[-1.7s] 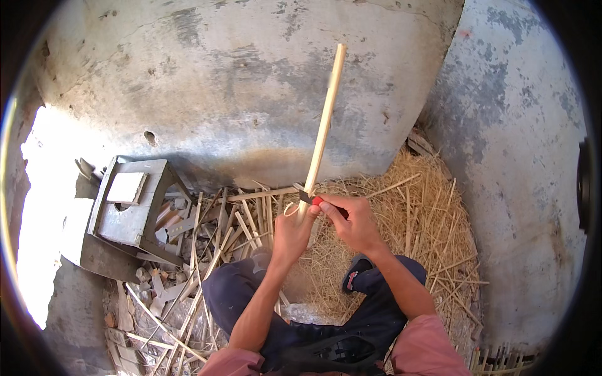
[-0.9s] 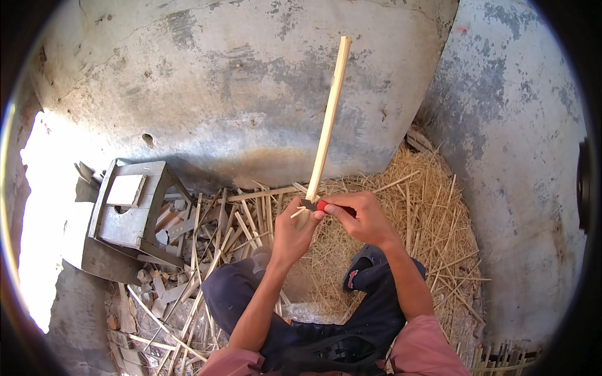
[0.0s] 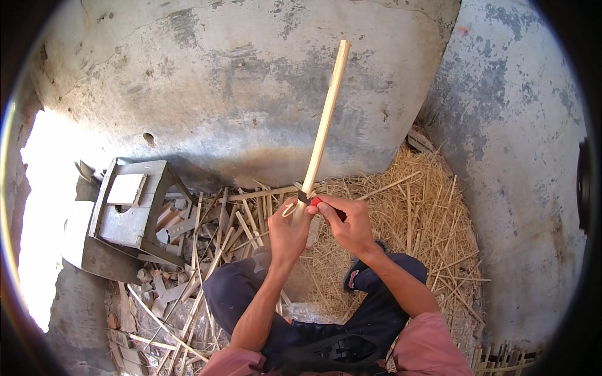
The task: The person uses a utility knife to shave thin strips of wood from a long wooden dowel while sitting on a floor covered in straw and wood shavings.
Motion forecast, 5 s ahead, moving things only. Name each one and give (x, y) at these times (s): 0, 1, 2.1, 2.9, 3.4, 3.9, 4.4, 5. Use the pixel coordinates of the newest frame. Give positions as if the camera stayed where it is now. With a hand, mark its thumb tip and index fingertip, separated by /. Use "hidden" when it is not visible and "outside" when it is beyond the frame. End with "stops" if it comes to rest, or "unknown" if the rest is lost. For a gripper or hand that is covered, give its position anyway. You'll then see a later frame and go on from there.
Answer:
long pale wooden stick: (323, 132) (322, 131) (336, 135) (331, 138) (342, 135) (345, 123) (352, 139) (346, 139)
red utility knife: (322, 204) (330, 196) (327, 208) (326, 205) (331, 209) (348, 199) (353, 195) (346, 203)
left hand: (314, 204)/(308, 209) (325, 208)/(312, 213) (317, 210)/(313, 209) (321, 207)/(311, 212) (325, 213)/(318, 207) (322, 209)/(324, 199) stops
right hand: (319, 205)/(316, 197) (332, 196)/(326, 191) (327, 207)/(321, 203) (327, 204)/(323, 203) (331, 207)/(329, 213) (346, 201)/(345, 211) (332, 201)/(339, 195) (335, 202)/(340, 195)

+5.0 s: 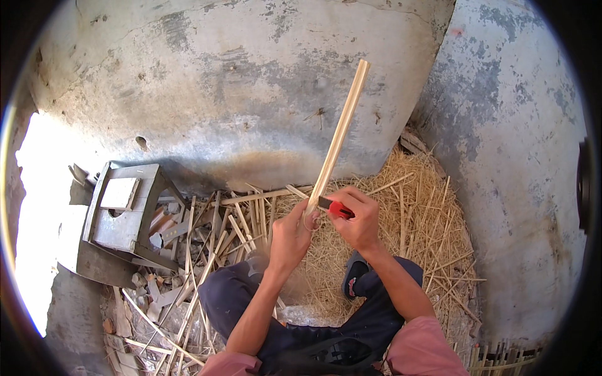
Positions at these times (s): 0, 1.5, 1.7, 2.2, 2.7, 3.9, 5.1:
long pale wooden stick: (337, 143) (305, 139) (301, 137) (316, 141) (324, 136) (334, 143) (330, 139)
red utility knife: (338, 208) (411, 186) (417, 189) (381, 185) (326, 217) (325, 214) (329, 211)
left hand: (315, 214)/(312, 201) (286, 202)/(291, 196) (285, 200)/(291, 195) (312, 210)/(304, 203) (325, 222)/(313, 210) stops
right hand: (326, 206)/(331, 199) (415, 167)/(406, 164) (437, 163)/(427, 164) (371, 186)/(382, 170) (323, 226)/(324, 210) (323, 223)/(320, 197) (325, 219)/(327, 202)

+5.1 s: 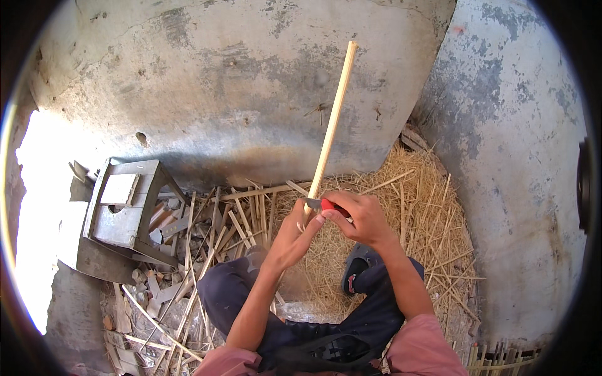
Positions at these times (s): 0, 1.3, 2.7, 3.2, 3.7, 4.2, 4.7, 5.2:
long pale wooden stick: (330, 134) (322, 132) (331, 141) (335, 138) (336, 136) (339, 138) (343, 141) (350, 148)
red utility knife: (329, 206) (323, 206) (361, 95) (372, 82) (418, 87) (391, 76) (410, 91) (368, 166)
left hand: (321, 216)/(316, 208) (322, 212)/(317, 206) (327, 209)/(315, 219) (311, 204)/(312, 222) (310, 202)/(311, 216) (313, 205)/(312, 217) (314, 206)/(312, 220) (326, 211)/(323, 221)
right hand: (325, 214)/(327, 197) (318, 215)/(319, 193) (358, 98)/(360, 96) (370, 77)/(359, 82) (396, 82)/(397, 79) (370, 76)/(369, 78) (398, 69)/(393, 66) (348, 162)/(341, 154)

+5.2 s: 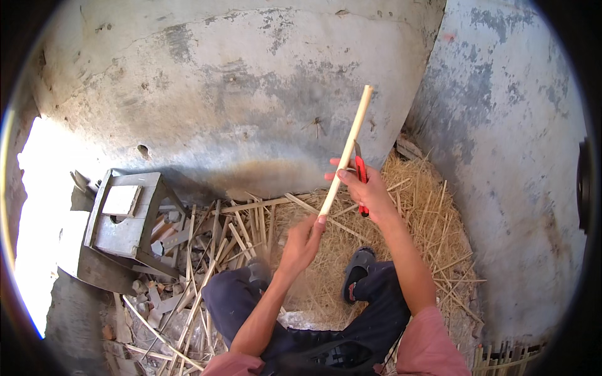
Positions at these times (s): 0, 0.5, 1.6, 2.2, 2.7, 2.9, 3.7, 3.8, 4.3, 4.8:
long pale wooden stick: (344, 158) (373, 166) (344, 140) (350, 140) (343, 139) (338, 139) (333, 141) (334, 140) (329, 142) (325, 135)
red utility knife: (361, 174) (392, 176) (338, 223) (345, 209) (337, 211) (334, 213) (329, 206) (330, 205) (355, 178) (364, 189)
left hand: (323, 218)/(321, 228) (337, 237)/(338, 230) (319, 221)/(322, 212) (323, 221)/(326, 213) (328, 219)/(321, 216) (331, 222)/(318, 218) (323, 213)/(316, 218) (323, 213)/(316, 222) (320, 212)/(315, 227) (305, 208)/(316, 228)
right hand: (342, 171)/(335, 164) (383, 155)/(372, 148) (333, 232)/(335, 220) (338, 217)/(340, 200) (333, 219)/(334, 202) (330, 220)/(330, 204) (326, 213)/(328, 201) (327, 211)/(329, 199) (347, 186)/(349, 180) (354, 193)/(365, 182)

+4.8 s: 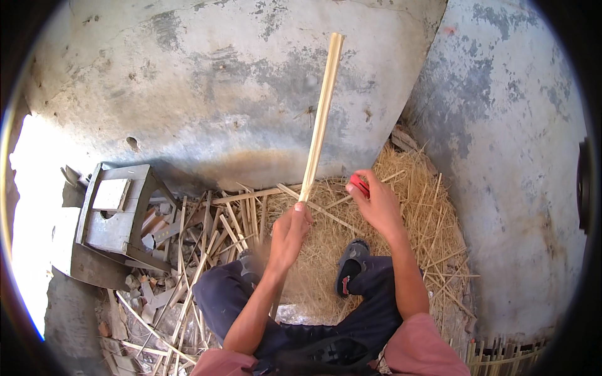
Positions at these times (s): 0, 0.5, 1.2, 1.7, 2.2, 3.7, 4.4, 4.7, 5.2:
long pale wooden stick: (320, 127) (342, 135) (336, 139) (331, 140) (328, 141) (335, 154) (325, 143) (326, 145) (327, 147)
red utility knife: (359, 184) (327, 201) (321, 212) (319, 212) (319, 205) (376, 201) (319, 214) stops
left hand: (298, 204)/(309, 224) (303, 208)/(313, 218) (322, 221)/(315, 212) (319, 218)/(313, 214) (316, 212)/(309, 216) (300, 215)/(304, 236) (318, 218)/(311, 219) (322, 223)/(308, 228) (316, 219)/(305, 223)
right hand: (349, 188)/(360, 177) (322, 209)/(327, 196) (321, 220)/(321, 207) (317, 220)/(318, 206) (317, 213)/(319, 199) (372, 204)/(376, 206) (319, 223)/(320, 207) (318, 226)/(316, 210) (314, 222)/(315, 204)

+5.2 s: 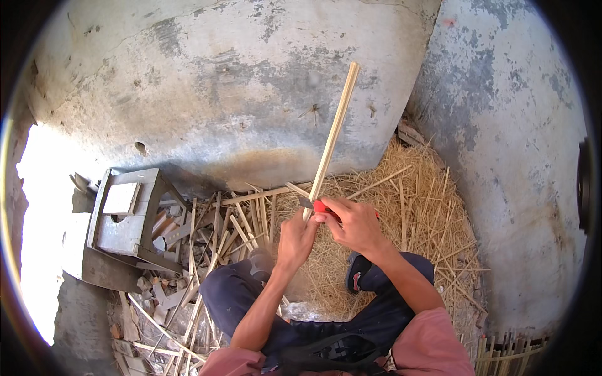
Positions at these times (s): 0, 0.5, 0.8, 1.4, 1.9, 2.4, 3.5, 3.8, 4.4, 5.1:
long pale wooden stick: (331, 143) (335, 147) (340, 149) (337, 149) (333, 159) (342, 162) (325, 145) (328, 145) stops
red utility knife: (322, 207) (330, 193) (343, 171) (422, 101) (359, 178) (362, 178) (328, 211) (326, 213) (325, 208) (329, 194)
left hand: (323, 213)/(312, 219) (325, 213)/(313, 228) (320, 210)/(313, 227) (317, 211)/(312, 231) (316, 210)/(315, 235) (320, 212)/(327, 233) (327, 216)/(315, 216) (329, 219)/(318, 215) (326, 214)/(314, 215) (327, 213)/(311, 220)
right hand: (320, 216)/(321, 200) (328, 200)/(330, 189) (341, 181)/(342, 171) (417, 100)/(422, 100) (343, 176)/(336, 170) (339, 184)/(341, 176) (327, 221)/(329, 206) (326, 221)/(326, 208) (322, 217)/(326, 202) (327, 201)/(330, 189)

